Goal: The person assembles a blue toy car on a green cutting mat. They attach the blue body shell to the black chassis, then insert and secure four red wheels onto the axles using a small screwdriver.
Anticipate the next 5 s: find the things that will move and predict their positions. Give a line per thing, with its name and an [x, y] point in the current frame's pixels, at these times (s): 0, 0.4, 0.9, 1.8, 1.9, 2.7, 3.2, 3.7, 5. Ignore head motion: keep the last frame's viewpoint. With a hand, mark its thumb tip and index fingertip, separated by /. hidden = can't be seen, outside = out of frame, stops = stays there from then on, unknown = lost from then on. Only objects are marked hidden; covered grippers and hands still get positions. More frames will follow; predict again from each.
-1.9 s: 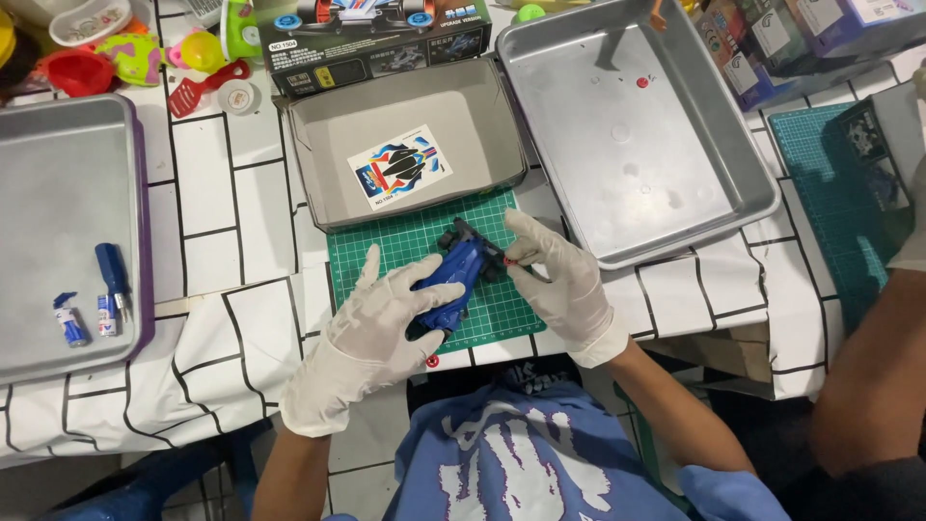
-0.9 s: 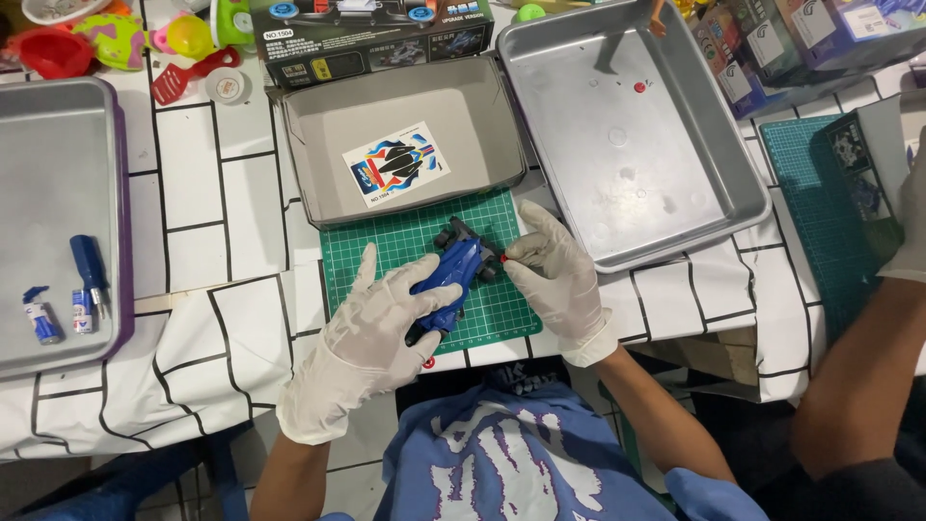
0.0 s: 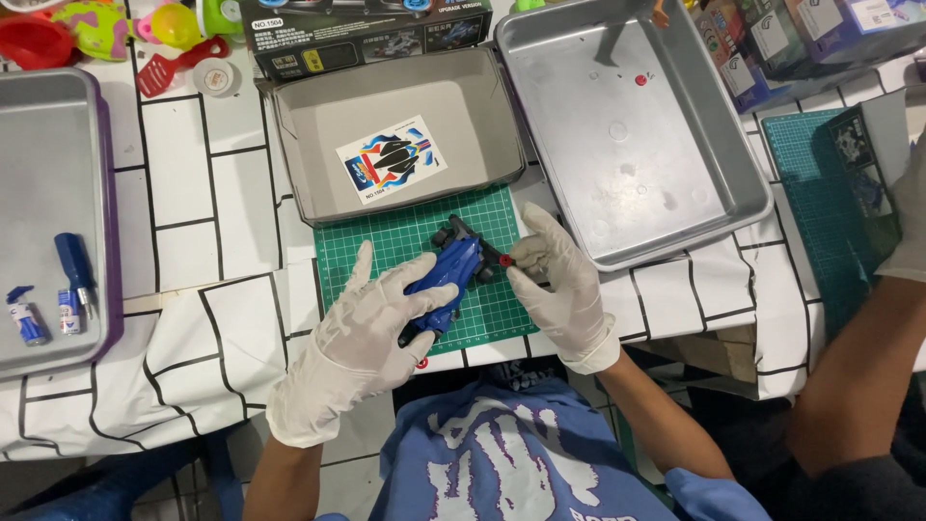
small red wheel: [503, 260] [505, 262] [505, 262] [503, 266] [505, 267] [504, 267] [505, 270] [522, 306] [522, 306]
left hand: [434, 336]/[448, 299] [436, 336]/[444, 303] [435, 336]/[445, 302] [426, 330]/[452, 295] [427, 330]/[452, 295] [425, 330]/[449, 295] [422, 328]/[451, 294] [456, 330]/[448, 257] [435, 325]/[451, 266]
right hand: [507, 271]/[530, 206] [500, 270]/[516, 209] [506, 270]/[524, 207] [509, 271]/[516, 228] [511, 272]/[519, 230] [506, 274]/[516, 232] [505, 283]/[521, 237] [664, 119]/[662, 99] [653, 87]/[646, 77]

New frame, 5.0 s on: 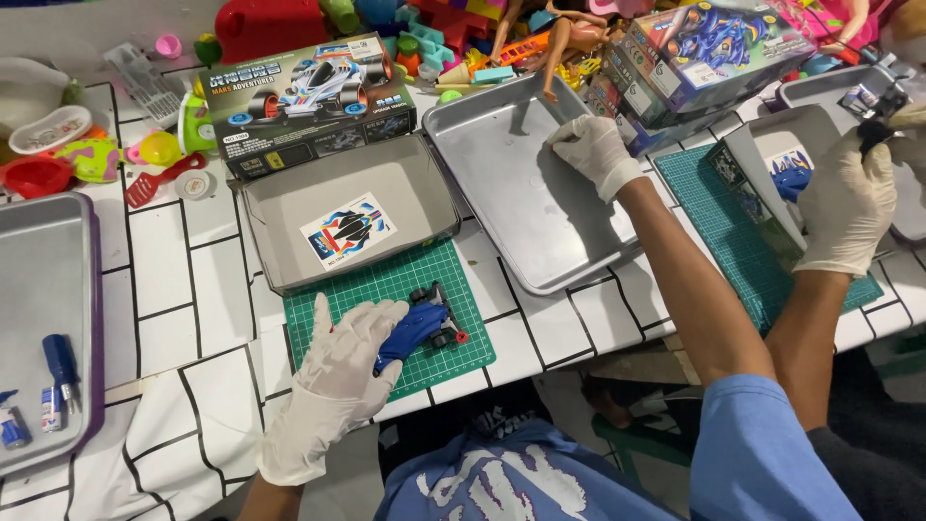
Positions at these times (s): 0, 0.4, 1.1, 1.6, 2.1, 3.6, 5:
blue toy car with black chassis: [405, 333] [403, 330] [404, 331] [401, 331] [384, 326] [385, 323] [391, 323]
small red wheel: [462, 337] [462, 337] [462, 337] [458, 339] [440, 351] stops
small red wheel: hidden hidden hidden hidden [469, 257] [443, 289] [447, 290]
left hand: [397, 366]/[404, 309] [397, 363]/[404, 308] [396, 363]/[404, 306] [393, 362]/[403, 306] [377, 355]/[397, 304] stops
right hand: [558, 145]/[551, 139] [556, 152]/[548, 150] [559, 155]/[547, 141] [573, 143]/[560, 121] [470, 265]/[459, 225] [434, 303]/[438, 277] [547, 175]/[545, 141]

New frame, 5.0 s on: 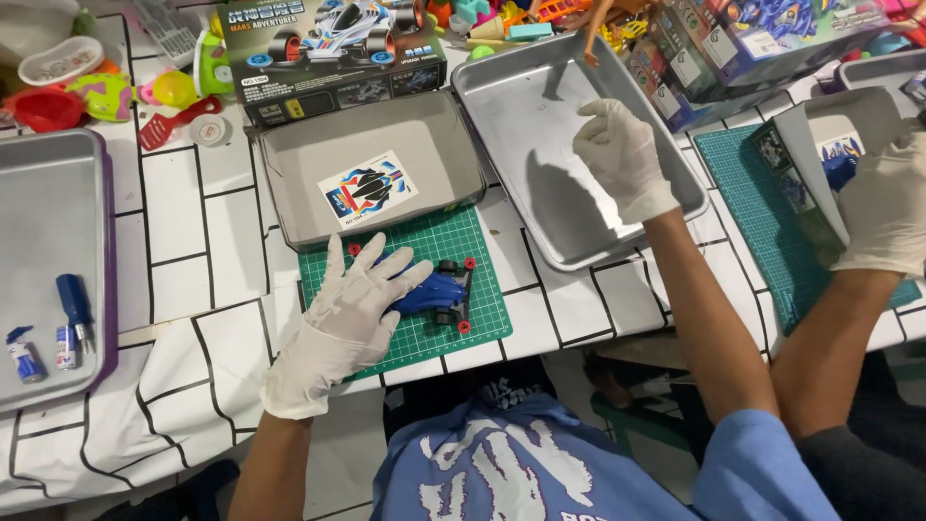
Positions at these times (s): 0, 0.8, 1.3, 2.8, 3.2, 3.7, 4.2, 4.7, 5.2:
left hand: [395, 326]/[428, 268] [485, 277]/[488, 271] [482, 277]/[482, 265] [444, 297]/[432, 264] stops
right hand: [581, 148]/[583, 112] [486, 277]/[489, 234] [480, 281]/[497, 227] [478, 259]/[444, 229] [476, 259]/[442, 230] [473, 260]/[441, 224] [475, 264]/[438, 227] [474, 258]/[439, 227] [471, 256]/[437, 224]

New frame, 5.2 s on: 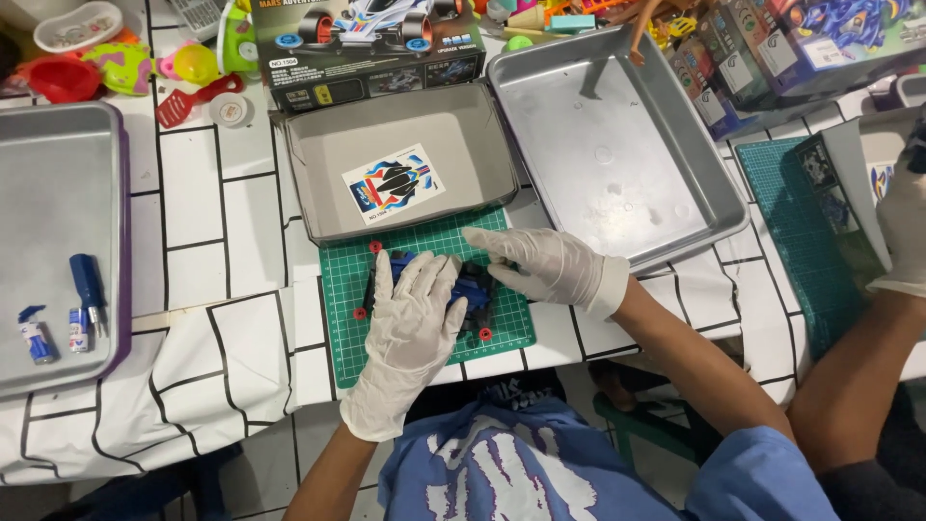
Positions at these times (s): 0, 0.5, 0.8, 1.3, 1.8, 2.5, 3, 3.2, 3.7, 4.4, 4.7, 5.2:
left hand: [467, 297]/[457, 261] [469, 296]/[458, 262] [468, 297]/[457, 263] [468, 297]/[458, 263] [467, 299]/[457, 263] [468, 299]/[456, 266] [467, 298]/[455, 265] [467, 296]/[455, 265] [467, 297]/[456, 265] [453, 299]/[447, 262] stops
right hand: [499, 261]/[468, 227] [499, 263]/[467, 226] [503, 262]/[471, 232] [500, 260]/[465, 231] [506, 262]/[474, 235] [500, 263]/[463, 240] [500, 263]/[463, 237] [500, 262]/[462, 240] [498, 260]/[461, 241] [498, 247]/[471, 215] [486, 246]/[450, 226] [475, 249]/[444, 225]

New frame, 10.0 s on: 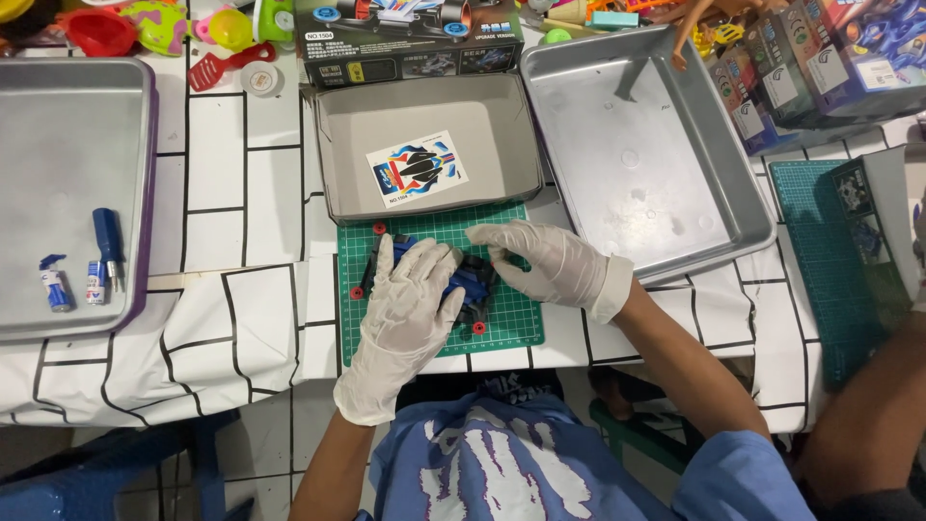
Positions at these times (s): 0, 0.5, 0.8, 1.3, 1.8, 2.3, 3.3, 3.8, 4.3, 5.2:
right hand: [502, 264]/[471, 233] [503, 260]/[467, 232] [500, 257]/[473, 236] [496, 257]/[469, 239] [499, 259]/[469, 233] [496, 257]/[466, 241] [496, 260]/[495, 258] [497, 257]/[498, 256] [498, 255]/[508, 259] [725, 151]/[701, 125]

